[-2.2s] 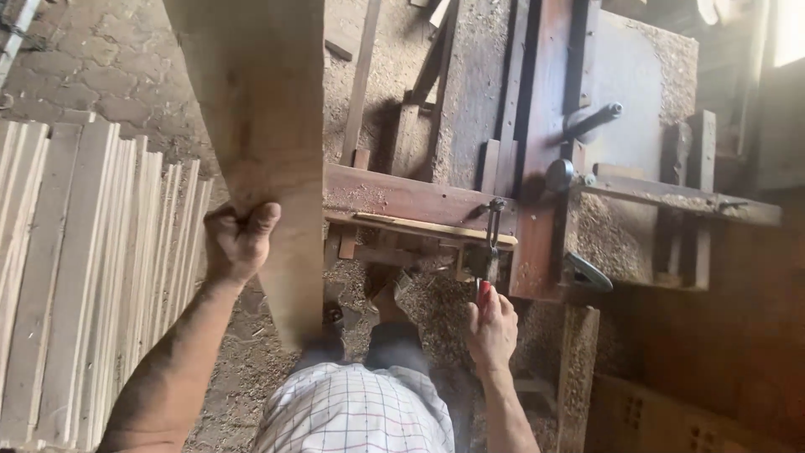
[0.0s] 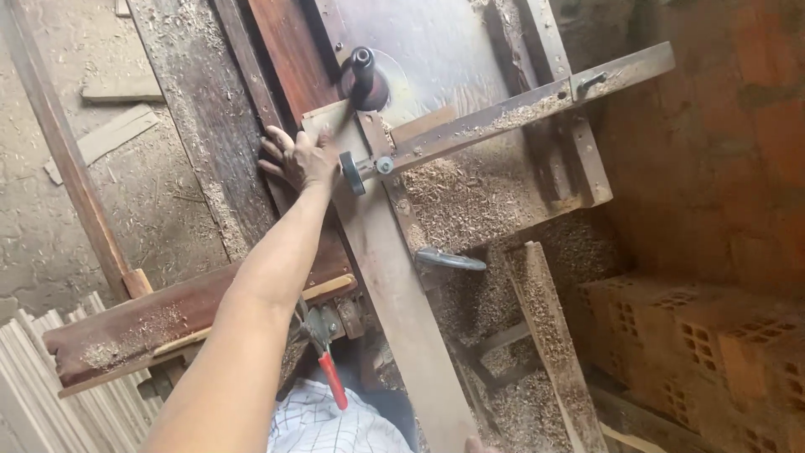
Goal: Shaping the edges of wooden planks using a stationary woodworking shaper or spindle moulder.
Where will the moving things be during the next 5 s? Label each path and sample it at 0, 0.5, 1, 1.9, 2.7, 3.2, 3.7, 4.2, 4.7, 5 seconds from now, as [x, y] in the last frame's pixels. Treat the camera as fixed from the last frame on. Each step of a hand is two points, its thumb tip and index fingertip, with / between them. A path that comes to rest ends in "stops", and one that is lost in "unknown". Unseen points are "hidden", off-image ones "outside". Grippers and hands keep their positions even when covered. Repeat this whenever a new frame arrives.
long pale wooden plank: [396, 296] [392, 287] [385, 270] [355, 127] [367, 171] [371, 202] [336, 130] [320, 81] [324, 92] [319, 95]
left hand: [327, 131]/[308, 140] [322, 112]/[303, 121] [319, 88]/[295, 96] [284, 14]/[259, 22] [301, 67]/[270, 74] [341, 142]/[319, 149] [323, 94]/[299, 98] [297, 42]/[276, 47] [291, 32]/[262, 35] [344, 158]/[319, 166]

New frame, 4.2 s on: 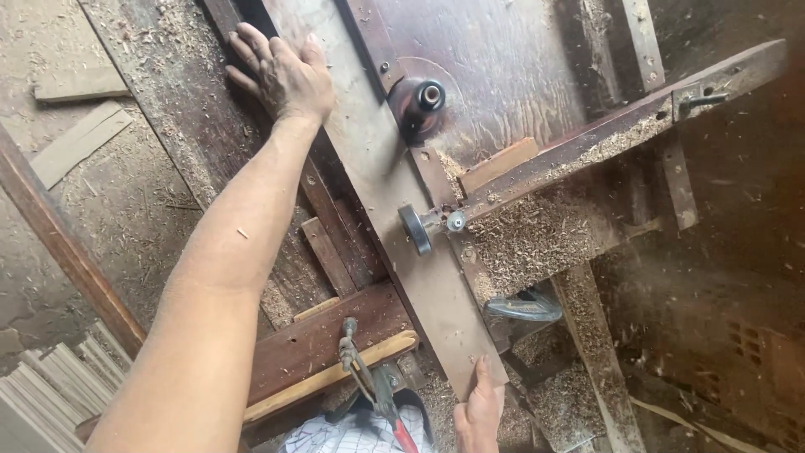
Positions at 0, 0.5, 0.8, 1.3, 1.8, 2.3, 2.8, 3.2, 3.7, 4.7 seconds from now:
long pale wooden plank: [375, 157] [375, 162] [379, 183] [392, 157] [378, 145] [332, 88] [322, 46] [324, 28] outside outside
left hand: [307, 41]/[278, 43] [301, 32]/[260, 33] [376, 185]/[344, 190] [374, 157]/[333, 152] [343, 89]/[310, 90] [331, 62]/[295, 62] [300, 12]/[266, 10] outside [328, 31]/[289, 32] [261, 205]/[263, 216]
right hand: [486, 357]/[473, 357] [471, 352]/[489, 341] [416, 376]/[429, 352] [399, 362]/[411, 322] [374, 298]/[378, 262] [347, 284]/[343, 240] [321, 250]/[328, 191] [305, 207]/[309, 140] [296, 165]/[298, 101] [424, 290]/[419, 275]

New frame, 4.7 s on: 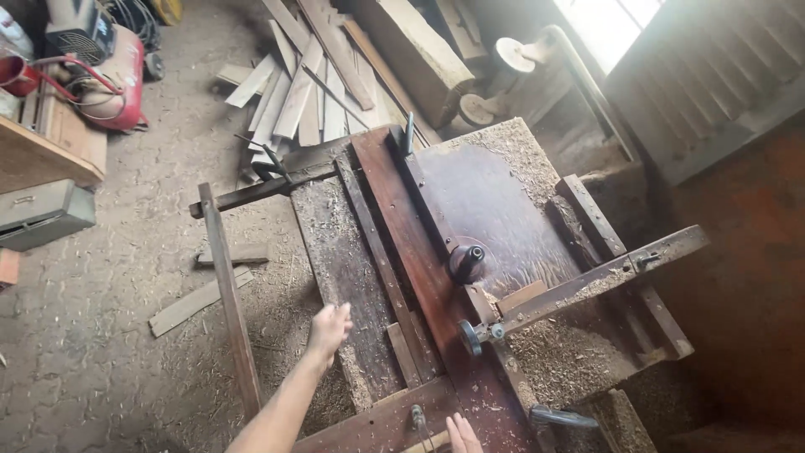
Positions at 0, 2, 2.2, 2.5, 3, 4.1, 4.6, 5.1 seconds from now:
long pale wooden plank: [625, 425] outside outside outside outside outside outside [285, 451]
red-handled toggle clamp: [425, 440] [425, 440] [425, 440] [425, 440] [425, 440] [425, 440] [425, 440] outside
right hand: [446, 437]/[442, 417] outside outside outside outside outside [457, 425]/[452, 394] outside

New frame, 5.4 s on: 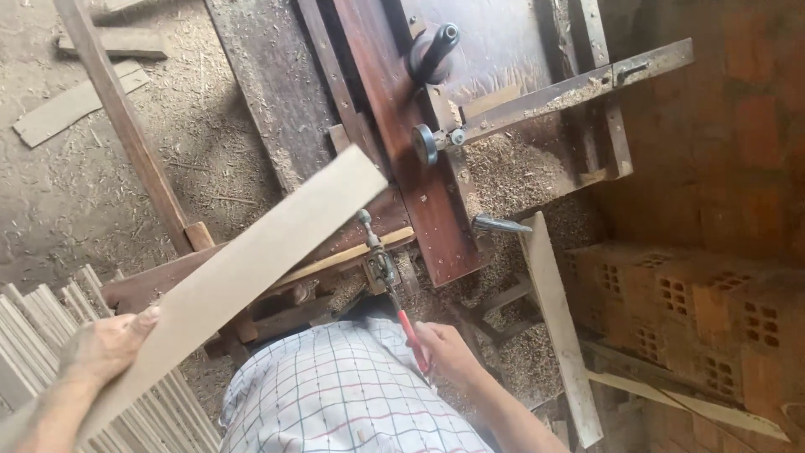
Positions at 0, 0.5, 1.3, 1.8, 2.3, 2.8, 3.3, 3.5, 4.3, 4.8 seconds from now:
long pale wooden plank: [189, 308] [229, 261] [220, 282] [215, 282] [208, 273] [200, 265] [210, 171] [202, 136] [208, 108] [204, 100]
red-handled toggle clamp: [382, 267] [378, 269] [378, 269] [389, 275] [383, 264] [373, 259] [349, 196] [337, 179] [330, 160] [326, 153]
reddish wooden sliding carriage: [270, 271] [270, 271] [270, 271] [270, 271] [270, 271] [246, 280] [229, 202] [211, 172] [202, 149] [199, 144]
left hand: [153, 314]/[149, 328] [238, 248]/[210, 263] [351, 274]/[336, 239] [350, 275]/[330, 241] [346, 270]/[328, 232] [347, 260]/[332, 220] [321, 194]/[309, 156] [311, 174]/[300, 136] [303, 153]/[292, 115] [303, 145]/[302, 96]
right hand: [415, 328]/[407, 346] [384, 196]/[383, 177] [392, 216]/[396, 192] [390, 326]/[405, 299] [380, 314]/[392, 310] [371, 218]/[374, 187] [341, 146]/[348, 104] [331, 123]/[340, 80] [322, 101]/[329, 61] [321, 92]/[329, 54]

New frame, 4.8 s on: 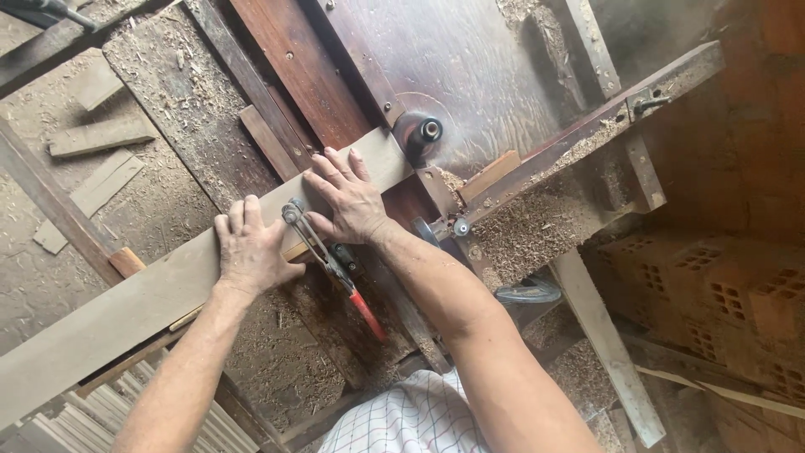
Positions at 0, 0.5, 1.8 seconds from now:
long pale wooden plank: [186, 277] [178, 274] [141, 272]
red-handled toggle clamp: [330, 262] [325, 256] [331, 221]
reddish wooden sliding carriage: [195, 315] [187, 308] [183, 291]
left hand: [303, 271]/[290, 219] [299, 266]/[291, 206] [291, 245]/[273, 199]
right hand: [309, 217]/[308, 171] [307, 212]/[307, 166] [331, 266]/[336, 247]

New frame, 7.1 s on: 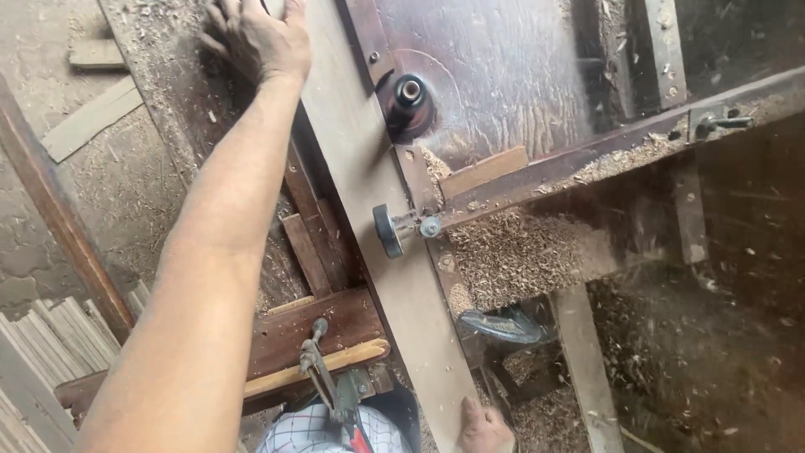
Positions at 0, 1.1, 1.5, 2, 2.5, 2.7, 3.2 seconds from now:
long pale wooden plank: [384, 239] [391, 279] [377, 224] [360, 157] [347, 133] [333, 130] [328, 144]
left hand: outside [335, 153]/[302, 158] [323, 98]/[290, 99] [285, 9]/[258, 13] outside [271, 28]/[237, 37] [359, 209]/[328, 199]

